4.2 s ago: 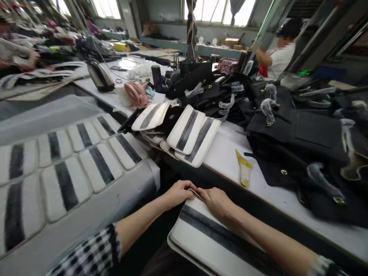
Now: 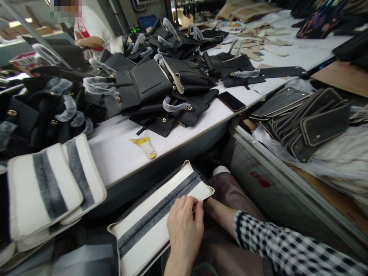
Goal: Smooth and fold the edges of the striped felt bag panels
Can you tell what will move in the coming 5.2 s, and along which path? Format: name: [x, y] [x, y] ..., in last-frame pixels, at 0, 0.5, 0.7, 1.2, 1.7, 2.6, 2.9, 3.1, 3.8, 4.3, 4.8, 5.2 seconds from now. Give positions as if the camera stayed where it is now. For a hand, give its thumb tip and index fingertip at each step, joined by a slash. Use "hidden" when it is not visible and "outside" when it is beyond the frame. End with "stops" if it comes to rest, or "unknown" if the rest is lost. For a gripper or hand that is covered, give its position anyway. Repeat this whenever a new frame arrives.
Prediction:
left hand: [198, 202]/[198, 209] [197, 201]/[197, 209] [197, 201]/[198, 208] [196, 203]/[198, 209] [195, 210]/[197, 204] [179, 226]/[180, 228] [173, 233]/[176, 236] [171, 232]/[173, 235] [156, 259]/[157, 259] [150, 257]/[155, 259] [143, 265]/[140, 257] outside

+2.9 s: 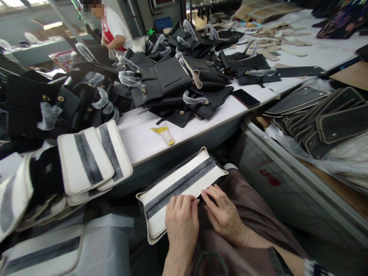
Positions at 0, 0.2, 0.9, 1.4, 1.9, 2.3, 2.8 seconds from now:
left hand: [194, 202]/[196, 205] [192, 201]/[193, 204] [180, 219]/[180, 220] [174, 218]/[177, 221] [169, 223]/[167, 216] [158, 236]/[157, 235] [156, 235]/[155, 236]
right hand: [210, 207]/[203, 192] [208, 211]/[198, 198] [201, 217]/[188, 205] [201, 216]/[189, 206] [191, 227]/[178, 218] [188, 230]/[175, 223] [181, 234]/[168, 226]

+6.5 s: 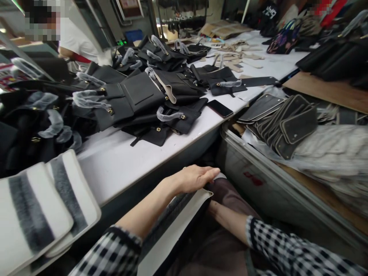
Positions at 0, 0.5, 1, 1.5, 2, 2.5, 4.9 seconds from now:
black bag with striped white felt panel: [173, 226] [178, 216] [175, 216] [173, 212] [173, 209] [172, 207] [166, 215]
yellow notched scraper tool: hidden hidden hidden [221, 195] [216, 193] [210, 194] [193, 168]
left hand: [219, 171]/[216, 182] [228, 176]/[215, 192] [214, 192]/[213, 191] [205, 191]/[214, 186] [205, 190]/[215, 185] [202, 187]/[214, 184] [179, 170]/[185, 175]

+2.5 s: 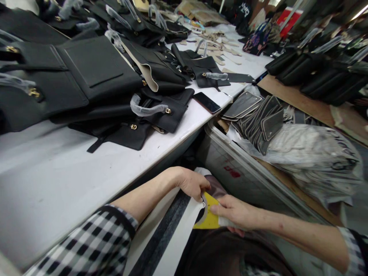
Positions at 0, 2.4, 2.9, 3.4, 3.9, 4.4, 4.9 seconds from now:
black bag with striped white felt panel: [162, 234] [156, 258] [160, 247] [163, 241] [165, 238] stops
yellow notched scraper tool: [213, 212] [187, 178] [186, 175] [185, 171] [184, 167] [178, 170] [180, 172]
left hand: [200, 203]/[211, 193] [172, 190]/[178, 190] [172, 186]/[176, 195] [173, 186]/[177, 190] [174, 187]/[162, 169] [172, 187]/[171, 186] [172, 186]/[166, 197]
right hand: [208, 207]/[215, 221] [189, 183]/[182, 195] unknown

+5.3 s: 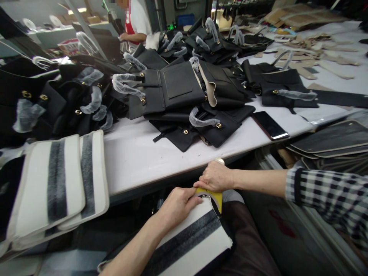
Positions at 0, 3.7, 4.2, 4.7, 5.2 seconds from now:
black bag with striped white felt panel: [179, 244] hidden hidden [145, 264] outside
yellow notched scraper tool: [213, 192] [99, 243] [103, 244] [105, 247] [110, 247]
right hand: [195, 185]/[207, 183] outside/[99, 247] outside/[103, 245] [77, 275]/[106, 244] [77, 274]/[110, 244]

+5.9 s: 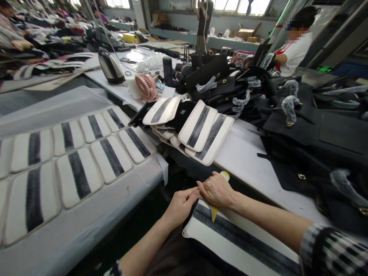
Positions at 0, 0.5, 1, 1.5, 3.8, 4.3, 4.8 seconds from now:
black bag with striped white felt panel: [241, 240] [242, 239] [240, 230] [242, 232] hidden hidden [254, 240]
yellow notched scraper tool: [214, 201] [216, 201] [229, 186] [218, 178] [183, 249] [186, 246] [187, 246]
left hand: [198, 191]/[205, 195] [199, 192]/[203, 187] stops
right hand: [197, 183]/[208, 194] [203, 184]/[212, 197] [224, 169]/[216, 188] [221, 184]/[206, 171] [177, 235]/[171, 238] [180, 232]/[173, 234] [186, 232]/[174, 234]

